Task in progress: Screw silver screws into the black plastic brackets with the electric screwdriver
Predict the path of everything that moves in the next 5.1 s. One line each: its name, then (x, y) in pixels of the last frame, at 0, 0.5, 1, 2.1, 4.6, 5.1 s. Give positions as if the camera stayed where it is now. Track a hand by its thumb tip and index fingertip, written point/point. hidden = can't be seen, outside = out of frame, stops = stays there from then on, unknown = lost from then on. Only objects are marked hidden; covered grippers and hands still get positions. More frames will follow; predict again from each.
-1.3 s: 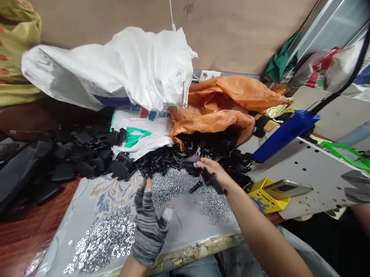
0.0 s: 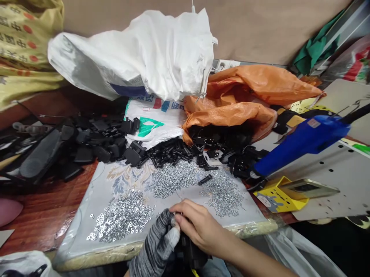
black plastic bracket: (191, 249) (182, 218) (179, 218) (161, 211) (199, 211) hidden
black mounting plate: (178, 231) (163, 221) (164, 216) (152, 219) (185, 223) hidden
left hand: (179, 222)/(182, 220) (171, 225)/(169, 213) (171, 216)/(169, 205) (153, 219)/(155, 204) (177, 203)/(184, 214) (78, 212)/(99, 202)
right hand: (178, 218)/(169, 211) (182, 188)/(174, 186) (171, 213)/(166, 210) (172, 208)/(168, 204) (200, 211)/(211, 192) (209, 182)/(198, 178)

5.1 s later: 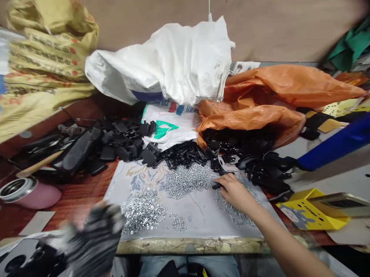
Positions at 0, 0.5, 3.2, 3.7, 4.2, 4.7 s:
short black plastic rod: (217, 185) (223, 176) (206, 185) (226, 172) (222, 212) hidden
black plastic bracket: (151, 155) (153, 152) (163, 217) (224, 176) (215, 206) (210, 221)
left hand: (108, 200)/(123, 193) (153, 157)/(151, 156) (162, 186)/(164, 182) (227, 183)/(217, 169) (215, 208)/(211, 201) (214, 223)/(213, 215)
right hand: (225, 186)/(213, 181) (225, 181)/(223, 174) (207, 195)/(200, 174) (227, 177)/(219, 167) (226, 205)/(223, 204) (211, 224)/(210, 224)

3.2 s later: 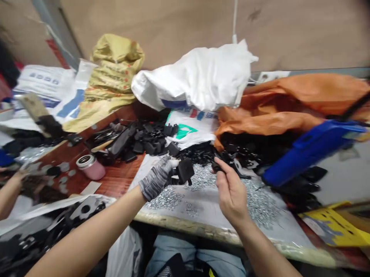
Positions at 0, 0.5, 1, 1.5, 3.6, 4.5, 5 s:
short black plastic rod: (216, 165) (231, 161) (228, 196) hidden hidden hidden hidden
black plastic bracket: (184, 171) (233, 158) (226, 187) (219, 200) (231, 177) (239, 195) (218, 199)
black mounting plate: hidden hidden hidden hidden (233, 153) (223, 193) (206, 202)
left hand: (184, 159)/(185, 161) (236, 169)/(227, 157) (224, 194)/(222, 189) (224, 207)/(223, 202) (215, 182)/(222, 183) (222, 194)/(224, 192) (208, 199)/(206, 201)
right hand: (217, 175)/(213, 159) (236, 166)/(231, 159) (238, 199)/(234, 197) (219, 204)/(219, 205) (233, 162)/(233, 158) (223, 178)/(219, 167) (216, 176)/(209, 181)

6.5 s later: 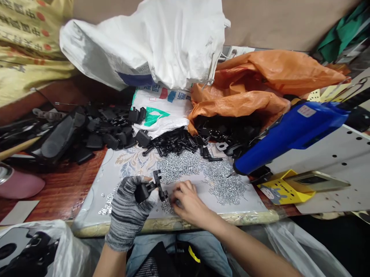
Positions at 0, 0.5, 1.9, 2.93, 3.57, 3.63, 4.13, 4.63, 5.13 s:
blue electric screwdriver: (289, 137) (289, 137) (238, 171) (304, 143) stops
black plastic bracket: (158, 185) (177, 204) hidden hidden hidden hidden hidden hidden hidden
black mounting plate: (143, 192) (165, 206) hidden hidden hidden hidden hidden hidden hidden
black plastic bracket: hidden hidden hidden (111, 141) (152, 168) (161, 173) (172, 178) (178, 179) (181, 193)
short black plastic rod: hidden hidden hidden (142, 157) (164, 167) (169, 169) (178, 175) (184, 179) (190, 198)
left hand: (152, 188)/(146, 181) (173, 205)/(173, 193) unknown
right hand: (176, 202)/(174, 203) (181, 202)/(177, 191) (196, 179)/(206, 168) (148, 160)/(139, 156) (170, 170)/(164, 165) (174, 173)/(168, 168) (184, 180)/(181, 172) (188, 183)/(185, 178) (203, 190)/(196, 188)

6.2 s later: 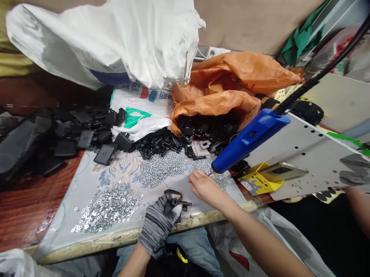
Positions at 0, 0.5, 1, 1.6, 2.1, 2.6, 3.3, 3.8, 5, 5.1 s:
blue electric screwdriver: (250, 141) (250, 141) (264, 129) (212, 165) (224, 155) (265, 130) stops
black plastic bracket: (173, 202) (171, 201) (172, 200) (171, 198) (173, 198) (190, 148) (189, 209) (184, 212) (165, 204) (164, 200)
black mounting plate: hidden hidden hidden hidden hidden (188, 127) (176, 197) (169, 207) (153, 204) (152, 205)
left hand: (180, 204)/(181, 198) (178, 202)/(180, 196) (180, 202)/(179, 195) (180, 203)/(178, 196) (179, 200)/(169, 186) unknown
right hand: (193, 183)/(190, 185) (176, 200)/(176, 202) (230, 142)/(241, 132) (173, 183)/(179, 170) (191, 169)/(197, 161) (189, 134)/(191, 126) (176, 180)/(170, 171) (180, 177)/(169, 172) (161, 197)/(153, 190) (160, 201)/(154, 188)

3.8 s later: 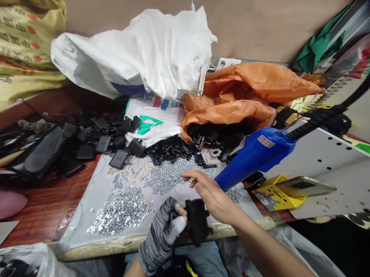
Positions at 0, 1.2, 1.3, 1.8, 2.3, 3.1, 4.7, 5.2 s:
blue electric screwdriver: (254, 159) (254, 159) (254, 159) (254, 159) (254, 159) (285, 137) (270, 145) hidden
black plastic bracket: (197, 221) (177, 210) (176, 206) (181, 210) (162, 199) (201, 218) (178, 208) hidden
black mounting plate: (182, 214) (165, 209) (164, 211) (168, 206) (152, 209) (182, 211) (163, 217) hidden
left hand: (185, 216)/(182, 216) (173, 210)/(169, 200) (174, 211)/(170, 200) (174, 203)/(172, 194) (158, 210)/(157, 197) (193, 212)/(186, 208) (160, 221)/(156, 210) (9, 208)/(60, 188)
right hand: (193, 184)/(182, 178) (174, 203)/(166, 195) (173, 207)/(167, 193) (177, 200)/(172, 195) (176, 209)/(175, 210) (257, 148)/(271, 142) (174, 225)/(168, 199) (177, 164)/(173, 164)

